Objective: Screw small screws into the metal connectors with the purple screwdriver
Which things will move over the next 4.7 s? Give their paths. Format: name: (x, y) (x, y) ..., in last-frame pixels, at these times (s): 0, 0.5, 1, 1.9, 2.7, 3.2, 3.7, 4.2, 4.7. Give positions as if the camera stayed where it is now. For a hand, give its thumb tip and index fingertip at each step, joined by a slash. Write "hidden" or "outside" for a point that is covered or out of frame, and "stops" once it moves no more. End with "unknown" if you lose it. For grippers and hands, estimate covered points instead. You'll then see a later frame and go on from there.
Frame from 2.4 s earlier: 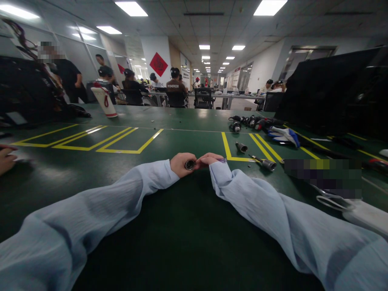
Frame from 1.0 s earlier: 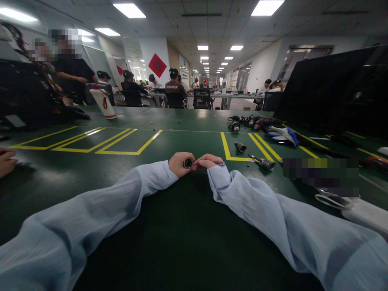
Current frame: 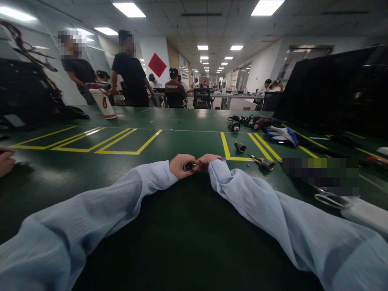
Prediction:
purple screwdriver: (211, 161) (208, 163) (211, 158) (210, 160) (205, 168) (201, 170) (205, 166) (225, 158) (223, 159)
metal connector: (189, 167) (188, 167) (188, 163) (188, 164) (186, 160) (185, 158) (186, 160) (195, 169) (208, 165)
left hand: (196, 170)/(193, 170) (197, 169)/(191, 171) (197, 166)/(194, 167) (197, 168)/(193, 168) (194, 165)/(192, 163) (191, 164)/(190, 162) (196, 164)/(191, 163) (205, 176)/(199, 170) (214, 180)/(207, 166)
right hand: (197, 161)/(196, 165) (197, 163)/(194, 166) (198, 158)/(196, 161) (199, 160)/(196, 163) (194, 163)/(190, 167) (191, 167)/(186, 170) (195, 162)/(190, 166) (213, 157)/(212, 156) (211, 156)/(210, 157)

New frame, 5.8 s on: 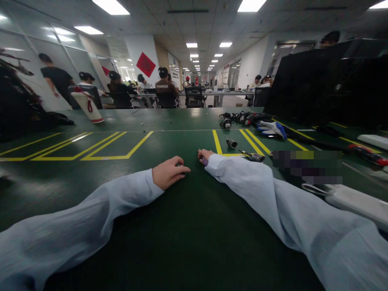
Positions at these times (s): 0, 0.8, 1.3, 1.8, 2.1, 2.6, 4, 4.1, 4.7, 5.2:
purple screwdriver: (203, 158) (245, 147) (242, 165) (218, 218) (218, 220) (223, 204) (231, 178) (232, 177) (233, 191) (228, 189)
metal connector: (180, 167) (210, 152) stops
metal connector: (255, 158) (251, 159) (233, 171) (197, 211) (196, 212) (192, 201) (185, 197) (185, 197) (185, 192) (186, 192)
left hand: (183, 174)/(190, 171) (211, 157)/(212, 150) (211, 184)/(215, 172) (199, 230)/(209, 214) (194, 224)/(208, 213) (187, 223)/(208, 224) (184, 201)/(192, 189) (184, 201)/(193, 189) (183, 198)/(189, 184) (185, 199)/(189, 184)
right hand: (200, 162)/(197, 159) (236, 131)/(236, 128) (228, 175)/(235, 167) (191, 227)/(207, 213) (193, 227)/(206, 214) (205, 205)/(212, 201) unknown

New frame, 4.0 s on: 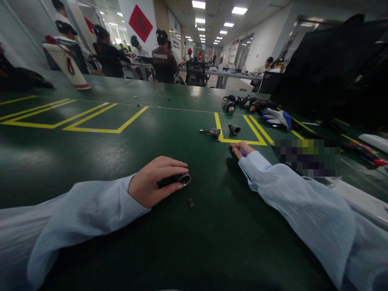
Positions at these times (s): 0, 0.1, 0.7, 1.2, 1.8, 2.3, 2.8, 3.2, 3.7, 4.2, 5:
purple screwdriver: (231, 163) (231, 162) (236, 178) (229, 175) (232, 205) (220, 209) (218, 212) (214, 211) (223, 183) (223, 222) (217, 216)
metal connector: (181, 179) (182, 179) (182, 174) (183, 174) (183, 172) (187, 175) (185, 174) (184, 175) (184, 174) (185, 173) (188, 174)
small screw: (242, 147) (242, 147) (242, 147) (242, 147) (192, 178) hidden hidden hidden hidden hidden hidden
left hand: (180, 183)/(190, 171) (180, 183)/(190, 171) (179, 180)/(186, 166) (181, 181)/(186, 165) (183, 180)/(187, 161) (187, 183)/(190, 165) (188, 180)/(188, 165) (187, 180)/(188, 167) (187, 178)/(187, 164) (189, 179)/(188, 162) (191, 181)/(193, 166)

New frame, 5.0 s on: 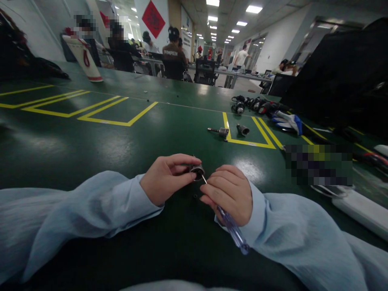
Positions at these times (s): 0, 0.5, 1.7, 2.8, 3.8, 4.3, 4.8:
purple screwdriver: (225, 216) (221, 223) (227, 172) (226, 211) (206, 144) (202, 128) (200, 130)
metal connector: (196, 171) (194, 173) (194, 172) (196, 176) (177, 122) (180, 125) (180, 123)
left hand: (200, 179)/(202, 163) (199, 175)/(201, 167) (197, 178)/(199, 164) (194, 177)/(196, 174) (183, 131)/(182, 118) (187, 131)/(186, 122) (189, 131)/(185, 123)
right hand: (201, 197)/(203, 195) (197, 200)/(201, 198) (205, 171)/(206, 191) (198, 194)/(196, 193) unknown

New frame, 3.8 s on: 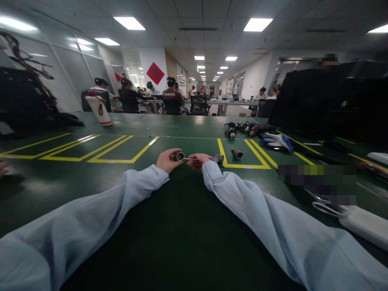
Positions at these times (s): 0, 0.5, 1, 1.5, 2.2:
purple screwdriver: (205, 175) (200, 159) stops

